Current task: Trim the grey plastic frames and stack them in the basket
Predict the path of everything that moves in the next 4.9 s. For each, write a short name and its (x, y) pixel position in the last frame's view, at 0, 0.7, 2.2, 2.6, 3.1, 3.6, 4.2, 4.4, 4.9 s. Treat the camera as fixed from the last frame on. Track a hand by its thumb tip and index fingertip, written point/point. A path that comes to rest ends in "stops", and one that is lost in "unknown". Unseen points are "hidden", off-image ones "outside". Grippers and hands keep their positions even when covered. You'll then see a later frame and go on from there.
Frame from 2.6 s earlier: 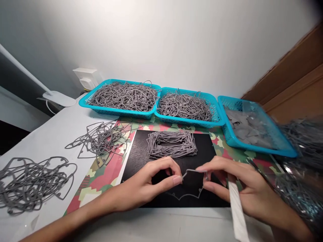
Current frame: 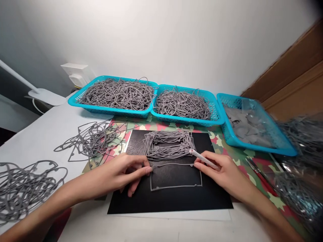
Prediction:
grey plastic frame: (176, 176) (176, 177) (178, 177) (175, 175) (175, 173) (172, 173) (173, 184) stops
white flat stick tool: (205, 160) (209, 160) (207, 165) (209, 163) (206, 163) (206, 161) (204, 165) (203, 165) (209, 172)
left hand: (154, 171)/(146, 181) (153, 170)/(152, 171) (155, 170)/(155, 166) (155, 169)/(152, 180) (156, 171)/(153, 179) (154, 163)/(151, 178) (155, 171)/(150, 178) (155, 172)/(156, 170) (152, 172)/(154, 175)
right hand: (194, 162)/(198, 169) (198, 161)/(201, 164) (202, 165)/(200, 172) (202, 162)/(200, 169) (198, 163)/(200, 171) (198, 161)/(198, 169) (194, 167)/(198, 175) (194, 166)/(198, 175) (201, 173)/(201, 180)

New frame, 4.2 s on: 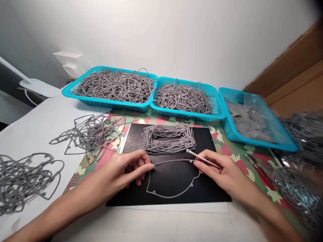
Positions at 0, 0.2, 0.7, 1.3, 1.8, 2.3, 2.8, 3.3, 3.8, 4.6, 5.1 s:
grey plastic frame: (172, 178) (171, 178) (170, 179) (173, 177) (172, 175) (173, 174) (176, 173) (176, 171) (175, 177) stops
white flat stick tool: (203, 159) (203, 159) (209, 166) (211, 166) (210, 164) (207, 162) (211, 160) (211, 162) (204, 164) (202, 160) (202, 160)
left hand: (154, 165)/(149, 172) (154, 166)/(154, 164) (150, 166)/(153, 169) (149, 170)/(152, 172) (154, 171)/(153, 171) (154, 167)/(158, 161) (151, 165)/(155, 167) (156, 162)/(152, 167) (159, 166)/(153, 169) (159, 161)/(151, 169) (157, 162)/(150, 171)
right hand: (194, 161)/(197, 169) (194, 161)/(197, 169) (201, 167)/(200, 174) (203, 168)/(203, 174) (201, 165)/(201, 173) (197, 163)/(199, 170) (202, 161)/(202, 167) (200, 163)/(202, 171) (194, 163)/(199, 177) (196, 162)/(202, 177) (196, 162)/(203, 177)

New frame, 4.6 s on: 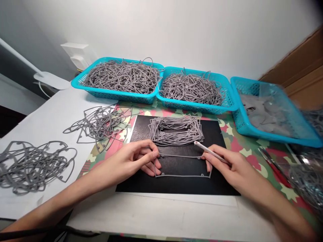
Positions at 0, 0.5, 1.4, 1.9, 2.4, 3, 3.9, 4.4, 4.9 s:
grey plastic frame: (183, 166) (182, 166) (189, 161) (185, 156) (173, 126) hidden hidden hidden hidden
white flat stick tool: (210, 152) (211, 152) (234, 140) (246, 150) (241, 148) (236, 147) (238, 148) (239, 152) (238, 152)
tangled bunch of grey frames: (100, 123) (100, 123) (100, 123) (100, 123) (100, 123) (99, 124) (87, 122) (73, 122) (74, 131)
left hand: (166, 151)/(157, 159) (164, 152)/(157, 161) (172, 143)/(170, 152) (171, 135)/(167, 143) (158, 112)/(152, 119) (108, 126)/(110, 128) (64, 75)/(61, 64) outside (89, 74)/(81, 68)
right hand: (204, 154)/(209, 170) (204, 154)/(210, 170) (235, 146)/(229, 143) (202, 149)/(201, 154) (196, 115)/(196, 119) (215, 145)/(213, 141) (222, 146)/(218, 143) (218, 149)/(215, 146) (114, 131)/(123, 106)

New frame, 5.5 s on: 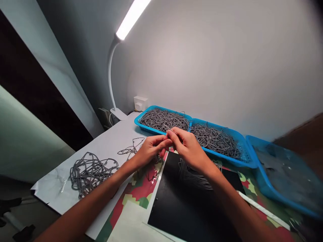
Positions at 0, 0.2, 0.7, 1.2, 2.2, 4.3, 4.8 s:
grey plastic frame: (164, 143) (177, 133) (192, 129) (199, 128) (220, 146) (248, 240) (264, 237)
tangled bunch of grey frames: (147, 160) (151, 157) (155, 154) (157, 153) (163, 166) (153, 160) (149, 157)
left hand: (174, 140)/(167, 152) (174, 139)/(167, 151) (173, 141)/(169, 150) (166, 137)/(164, 144) (176, 159)/(168, 162) (154, 159)/(155, 154) outside/(230, 224)
right hand: (169, 129)/(171, 143) (177, 124)/(176, 138) (197, 117)/(197, 134) (208, 111)/(202, 132) (233, 138)/(230, 162) outside (267, 233)/(249, 237)

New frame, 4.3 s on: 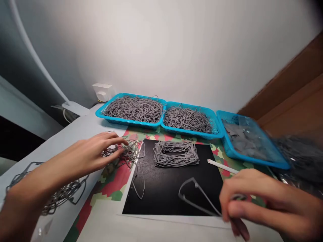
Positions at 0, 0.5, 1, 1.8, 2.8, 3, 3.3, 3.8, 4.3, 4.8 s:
grey plastic frame: (207, 200) (217, 194) (225, 195) (190, 200) (187, 201) (186, 199) (185, 200) (184, 192) (186, 191) (183, 187)
red-handled snips: (256, 179) (256, 179) (256, 179) (256, 179) (265, 186) (222, 194) (212, 195) (208, 176) (216, 170) (202, 193)
left hand: (123, 152)/(125, 146) (195, 221)/(197, 191) (203, 203)/(201, 196) (175, 178)/(174, 179) (169, 181)/(168, 183) (166, 182)/(161, 188) (166, 182)/(160, 187) (169, 188)/(162, 190) (171, 203)/(164, 211) (174, 194)/(173, 197)
right hand: (223, 205)/(229, 225) (218, 191)/(207, 197) (243, 194)/(211, 187) (252, 199)/(248, 188) (256, 183)/(260, 188) (207, 196)/(212, 195) (203, 196)/(206, 199) (201, 177)/(205, 180) (210, 172)/(212, 175) (187, 192)/(185, 194)

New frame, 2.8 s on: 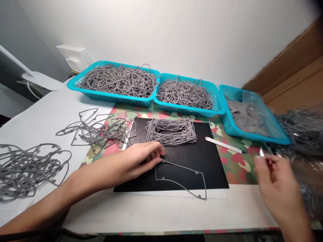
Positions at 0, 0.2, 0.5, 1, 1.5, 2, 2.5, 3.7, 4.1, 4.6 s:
grey plastic frame: (181, 178) (179, 177) (179, 177) (178, 170) (181, 169) (177, 165) (175, 165) (178, 158) stops
red-handled snips: (267, 161) (219, 171) (208, 173) (205, 154) (216, 148) (198, 173) (195, 169) (193, 170) (194, 156) (182, 158)
left hand: (161, 160)/(161, 162) (159, 162)/(153, 167) (158, 161)/(152, 166) (161, 168)/(155, 169) (164, 181)/(157, 188) (167, 172)/(165, 176) (169, 164)/(162, 164) (183, 160)/(181, 168) (179, 154)/(179, 163) (178, 153)/(180, 158)
right hand: (253, 159)/(255, 163) (201, 172)/(206, 170) (198, 172)/(200, 175) (197, 154)/(200, 157) (206, 149)/(208, 152) (182, 170)/(180, 171) (177, 168)/(178, 171) (182, 166)/(180, 168) (194, 161)/(193, 145) (188, 165)/(184, 152)

